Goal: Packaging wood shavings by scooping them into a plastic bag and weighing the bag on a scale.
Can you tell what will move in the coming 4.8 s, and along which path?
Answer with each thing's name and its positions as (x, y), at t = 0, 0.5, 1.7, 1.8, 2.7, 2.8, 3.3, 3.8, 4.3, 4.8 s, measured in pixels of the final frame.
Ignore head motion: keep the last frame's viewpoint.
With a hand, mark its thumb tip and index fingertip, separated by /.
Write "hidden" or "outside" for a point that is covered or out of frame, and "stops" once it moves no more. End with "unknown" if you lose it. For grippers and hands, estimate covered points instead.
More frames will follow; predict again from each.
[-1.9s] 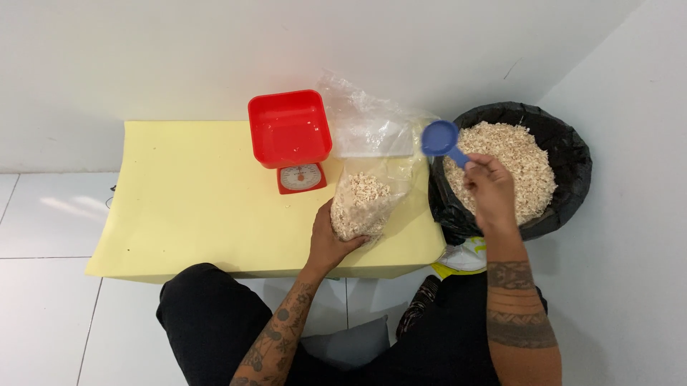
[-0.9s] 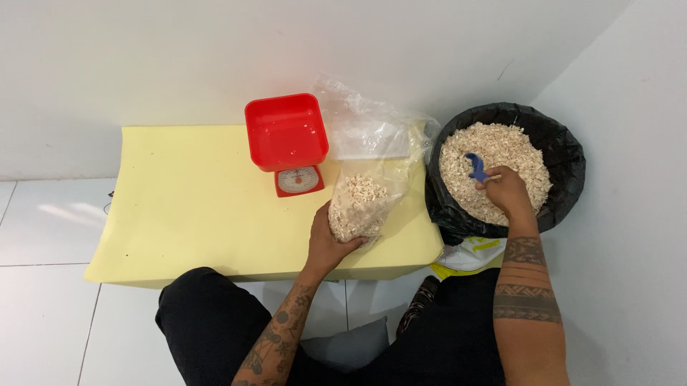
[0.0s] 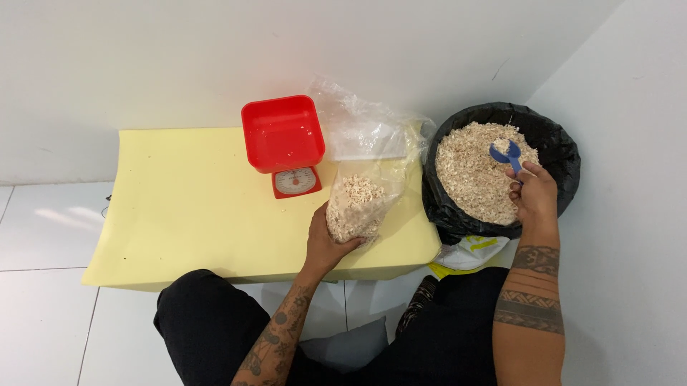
blue plastic scoop: (507, 153) (503, 153) (454, 144) (432, 149) (370, 178) (372, 175) (388, 162) (449, 144) (449, 173) (446, 180)
right hand: (524, 173)/(529, 162) (521, 171)/(526, 162) (475, 170)/(473, 156) (457, 175)/(453, 160) (404, 187)/(390, 182) (405, 186)/(394, 180) (419, 178)/(413, 167) (479, 166)/(473, 156) (457, 193)/(452, 183) (433, 201)/(442, 190)

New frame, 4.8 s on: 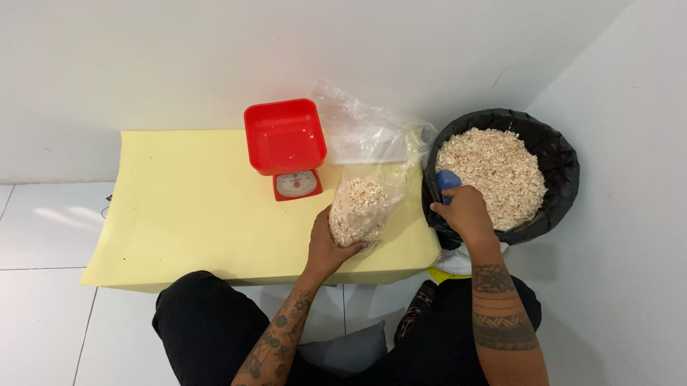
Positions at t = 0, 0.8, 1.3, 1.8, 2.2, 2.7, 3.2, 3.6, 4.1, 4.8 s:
left hand: (369, 247)/(336, 205) (371, 255)/(338, 206) (354, 210)/(330, 183) (354, 203)/(348, 189) (343, 206)/(350, 201) (335, 201)/(322, 206) (334, 203)/(323, 207) (338, 213)/(330, 209) (334, 211)/(324, 207) (338, 215)/(325, 195)
right hand: (434, 205)/(444, 193) (388, 201)/(390, 189) (387, 197)/(388, 186) (386, 195)/(384, 181) (393, 191)/(390, 178) (400, 189)/(399, 178) (396, 184)/(394, 182) (398, 184)/(396, 180) (387, 199)/(391, 200) (388, 195)/(388, 190)

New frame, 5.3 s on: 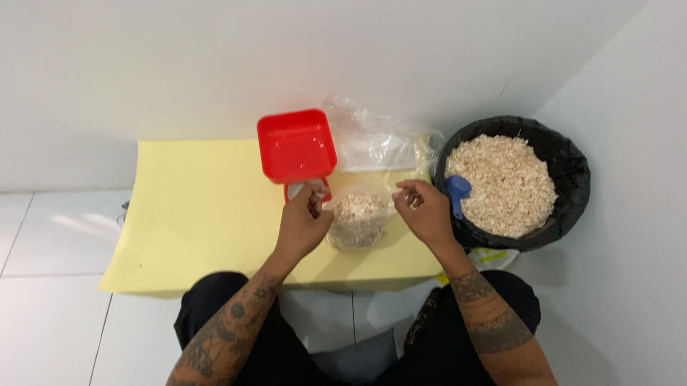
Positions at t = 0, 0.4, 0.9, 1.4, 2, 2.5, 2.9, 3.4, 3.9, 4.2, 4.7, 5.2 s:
clear plastic bag of wood shavings: (359, 218) (359, 217) (352, 223) (350, 220) (350, 225) (353, 231) (353, 228) (354, 225) (357, 224) (362, 223) stops
left hand: (325, 216)/(325, 195) (321, 210)/(321, 205) (314, 211)/(315, 198) (329, 235)/(322, 228) (335, 229)/(323, 223) (338, 222)/(326, 213) (325, 218)/(321, 208) (318, 217)/(318, 211) (328, 220)/(325, 201) (349, 233)/(346, 229) (348, 229)/(347, 226) (358, 246)/(351, 234)
right hand: (396, 198)/(398, 187) (401, 197)/(404, 195) (399, 205)/(396, 194) (378, 220)/(380, 205) (385, 205)/(387, 207) (389, 210)/(391, 201) (390, 203)/(397, 196) (394, 203)/(399, 203) (398, 205)/(398, 194) (394, 202)/(400, 201) (397, 197)/(400, 197) (392, 202)/(398, 197)

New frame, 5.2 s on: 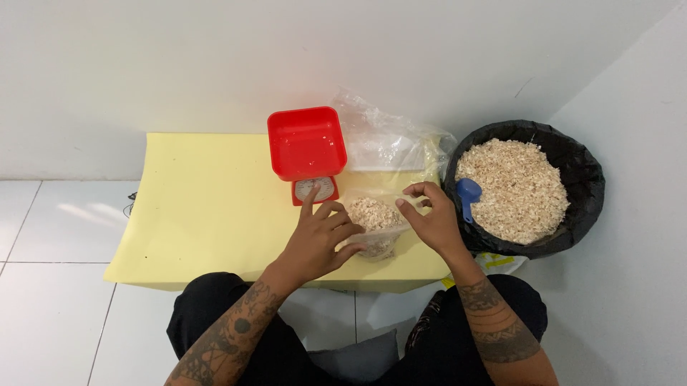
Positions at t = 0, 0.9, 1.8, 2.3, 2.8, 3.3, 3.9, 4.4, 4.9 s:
left hand: (365, 245)/(358, 233) (359, 241)/(353, 228) (341, 225)/(345, 223) (350, 231)/(350, 227) (355, 236)/(352, 227) (356, 235)/(353, 229) (352, 231)/(348, 225) (348, 228)/(345, 223) (384, 267)/(335, 196)
right hand: (399, 201)/(406, 196) (408, 200)/(410, 197) (414, 196)/(418, 195) (403, 201)/(405, 198) (407, 199)/(409, 197) (407, 200)/(409, 196) (410, 197)/(412, 193) (407, 198)/(412, 189) (415, 194)/(417, 193)

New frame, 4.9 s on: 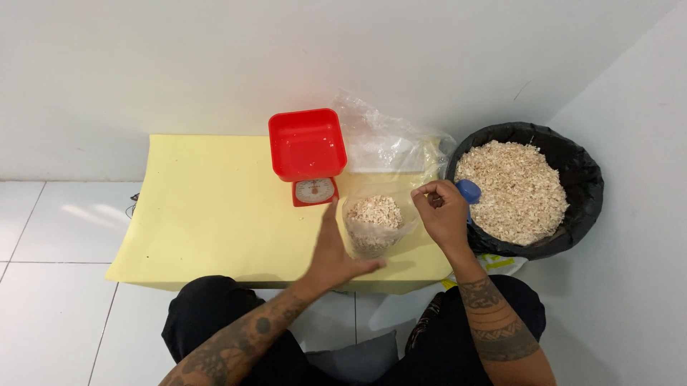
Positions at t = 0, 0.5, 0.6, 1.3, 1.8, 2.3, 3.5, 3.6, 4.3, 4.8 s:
blue plastic scoop: (468, 193) (468, 193) (468, 193) (468, 193) (463, 194) (476, 180) (509, 186) (505, 190) (522, 173) (535, 164)
clear plastic bag of wood shavings: (375, 222) (372, 223) (371, 223) (346, 196) (350, 189) (362, 191) (378, 202) (380, 204) stops
left hand: (385, 269)/(336, 197) (389, 262)/(342, 220) (388, 258)/(341, 217) (373, 234)/(333, 202) (371, 230)/(332, 197) (373, 233)/(340, 194) (378, 235)/(354, 197) (380, 236)/(354, 197) (378, 244)/(358, 203) (379, 246)/(359, 205)
right hand: (415, 195)/(417, 194) (410, 199)/(414, 197) (407, 199)/(412, 198) (502, 170)/(500, 160) (450, 229)/(459, 200) (485, 166)/(486, 168) (524, 171)/(513, 179) (516, 185)/(517, 190) (536, 189)/(539, 185) (548, 185)/(548, 178)

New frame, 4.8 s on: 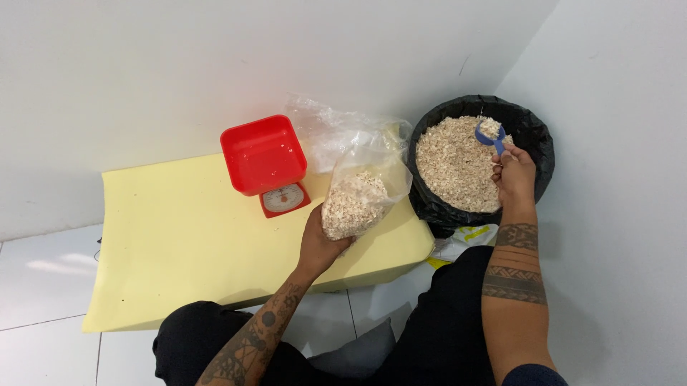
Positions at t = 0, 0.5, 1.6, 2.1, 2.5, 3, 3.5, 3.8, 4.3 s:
blue plastic scoop: (492, 134) (491, 136) (388, 164) (368, 172) (368, 179) (362, 183) (395, 146) (470, 123) (503, 138)
right hand: (509, 151)/(509, 146) (508, 152)/(511, 145) (416, 170)/(412, 161) (400, 176)/(396, 173) (395, 182)/(393, 176) (392, 179)/(387, 177) (431, 148)/(425, 146) (509, 137)/(503, 131) (519, 148)/(515, 140)

